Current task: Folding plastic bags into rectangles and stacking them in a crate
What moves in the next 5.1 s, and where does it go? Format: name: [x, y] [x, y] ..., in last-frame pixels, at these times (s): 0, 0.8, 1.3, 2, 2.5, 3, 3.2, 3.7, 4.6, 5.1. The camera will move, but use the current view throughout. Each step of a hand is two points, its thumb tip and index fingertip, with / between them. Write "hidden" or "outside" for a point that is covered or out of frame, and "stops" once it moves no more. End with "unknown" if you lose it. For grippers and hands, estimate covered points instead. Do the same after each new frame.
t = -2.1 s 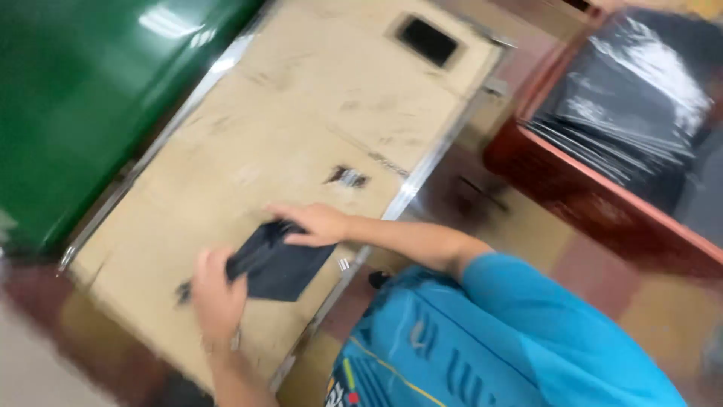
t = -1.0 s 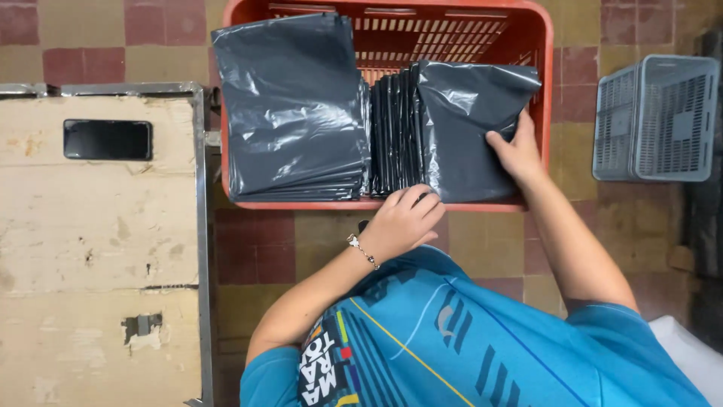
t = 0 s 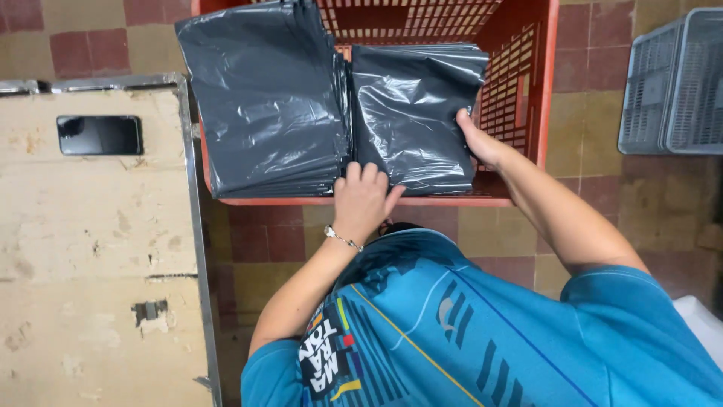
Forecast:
folded black plastic bag bundle: [415, 119] [378, 153] hidden hidden hidden hidden hidden hidden hidden hidden
left hand: [406, 194]/[381, 191] [370, 261]/[371, 247] outside outside outside outside outside outside outside outside
right hand: [449, 103]/[449, 116] [335, 135]/[336, 127] outside [74, 346]/[103, 367] [144, 350]/[128, 345] [151, 359]/[153, 348] [151, 340]/[156, 332] [107, 400]/[76, 383] outside [25, 363]/[23, 355]

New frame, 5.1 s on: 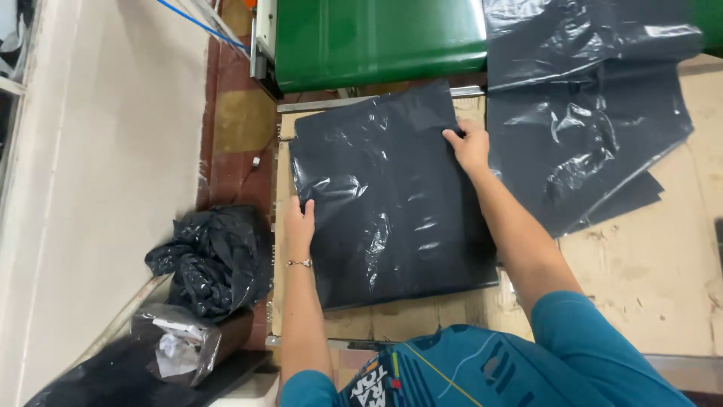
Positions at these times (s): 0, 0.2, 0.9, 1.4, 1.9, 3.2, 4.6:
black plastic bag: [393, 198] [390, 191] [392, 192] [392, 220] [387, 240] [415, 271] [366, 254]
black plastic bag: [587, 107] [587, 107] [587, 107] [587, 107] [587, 107] [587, 107] [543, 130]
left hand: [312, 201]/[303, 203] [312, 189]/[304, 194] [393, 210]/[380, 188] [308, 187]/[343, 185] [318, 209]/[308, 202] [372, 255]/[358, 242] [481, 234]/[486, 226]
right hand: [444, 131]/[451, 128] [441, 121]/[450, 117] [426, 116]/[444, 89] [441, 165]/[443, 155] [473, 267]/[461, 266] [450, 301]/[443, 307] [680, 175]/[664, 143]

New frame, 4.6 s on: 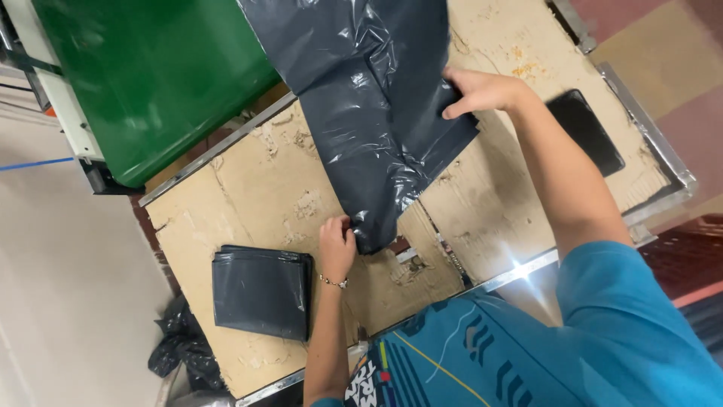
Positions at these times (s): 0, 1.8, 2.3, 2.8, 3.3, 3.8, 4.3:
black plastic bag: [367, 102] outside [369, 165] [385, 164] [384, 182] [400, 219] [408, 219]
left hand: [348, 232]/[349, 221] outside [271, 193]/[268, 183] [303, 178]/[297, 187] [350, 189]/[358, 181] [320, 209]/[315, 204] [377, 290]/[372, 287]
right hand: [444, 115]/[424, 88] [644, 360]/[627, 353] [428, 66]/[458, 71] [420, 63]/[433, 50] [417, 88]/[409, 78] [485, 215]/[475, 223] [425, 269]/[409, 249]

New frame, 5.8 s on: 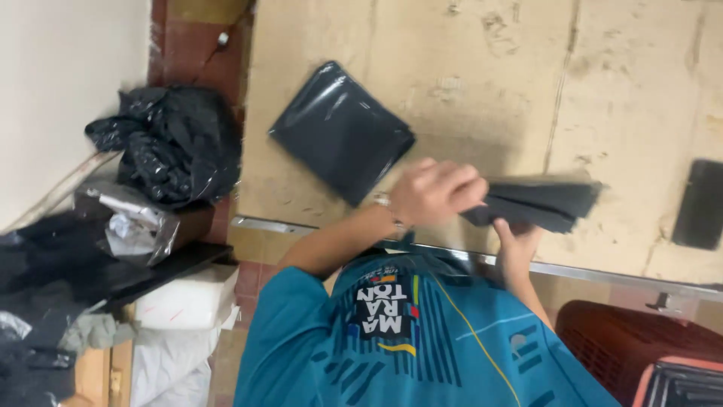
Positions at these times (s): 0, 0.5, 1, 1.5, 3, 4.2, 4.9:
black plastic bag: [341, 132] [341, 132] [338, 124] [404, 182] hidden hidden hidden
black plastic bag: [529, 203] [342, 129] [341, 121] [407, 182] hidden hidden hidden
black plastic bag: hidden hidden hidden hidden outside [380, 134] [374, 122]
black plastic bag: hidden hidden hidden hidden outside [591, 70] [591, 70]
left hand: [489, 201]/[485, 183] [296, 93]/[287, 95] [333, 110]/[305, 76] [397, 179]/[396, 159] [368, 1]/[362, 22] [415, 268]/[406, 231] [344, 224]/[334, 214]
right hand: [497, 216]/[516, 213] [367, 161]/[378, 148] [320, 202]/[310, 174] [426, 186]/[443, 154] outside [443, 207]/[476, 180] [437, 206]/[454, 193]

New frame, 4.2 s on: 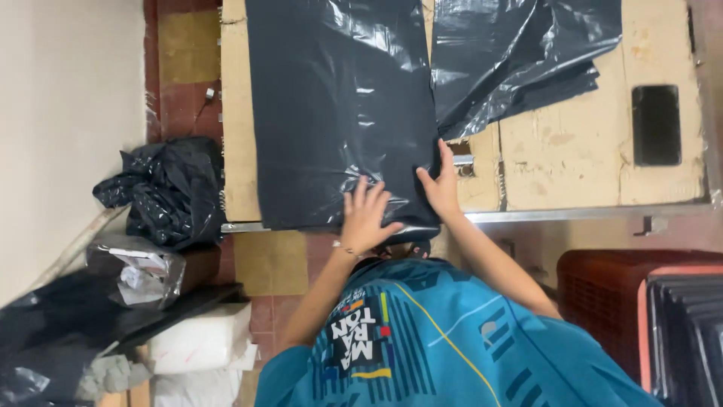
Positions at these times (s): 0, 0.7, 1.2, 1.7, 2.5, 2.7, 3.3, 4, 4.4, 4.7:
black plastic bag: [345, 113] [336, 106] [314, 99] [328, 185] [355, 70] [349, 60] [343, 59] [343, 102] [339, 89] [348, 112]
left hand: [401, 226]/[386, 195] [329, 201]/[318, 192] [278, 199]/[238, 159] [159, 328]/[218, 296] [268, 31]/[253, 26] [298, 27]/[284, 4] [305, 68]/[300, 61] [277, 139]/[284, 115] [245, 97]/[251, 82] [279, 173]/[283, 168]
right hand: [417, 170]/[440, 139] [412, 172]/[426, 158] [404, 84]/[407, 64] [529, 274]/[510, 266] [407, 3]/outside outside [411, 47]/[412, 36] [419, 112]/[412, 90] [430, 63]/[419, 47] [428, 154]/[420, 147]

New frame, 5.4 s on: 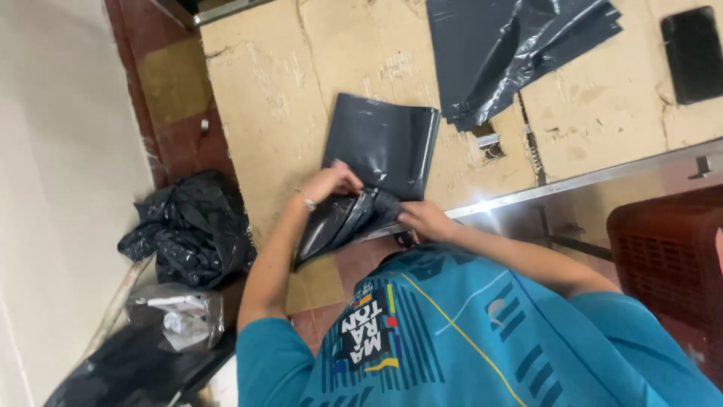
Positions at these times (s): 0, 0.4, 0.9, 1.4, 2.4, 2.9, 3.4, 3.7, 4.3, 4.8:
black plastic bag: [371, 175] [385, 149] [339, 150] [328, 138] stops
black plastic bag: [508, 47] [508, 47] [508, 47] outside [507, 31] [476, 24] outside [503, 17] [512, 77] [536, 62]
left hand: [340, 183]/[358, 176] [344, 147]/[323, 149] [328, 138]/[302, 125] [472, 94]/[488, 71] outside outside [503, 45]/[502, 18] [467, 37]/[476, 25] [411, 80]/[392, 61] [463, 153]/[457, 151]
right hand: [399, 212]/[394, 212] [417, 160]/[414, 169] [568, 65]/[575, 60] outside outside outside outside outside [613, 85]/[606, 82] [498, 143]/[492, 111]

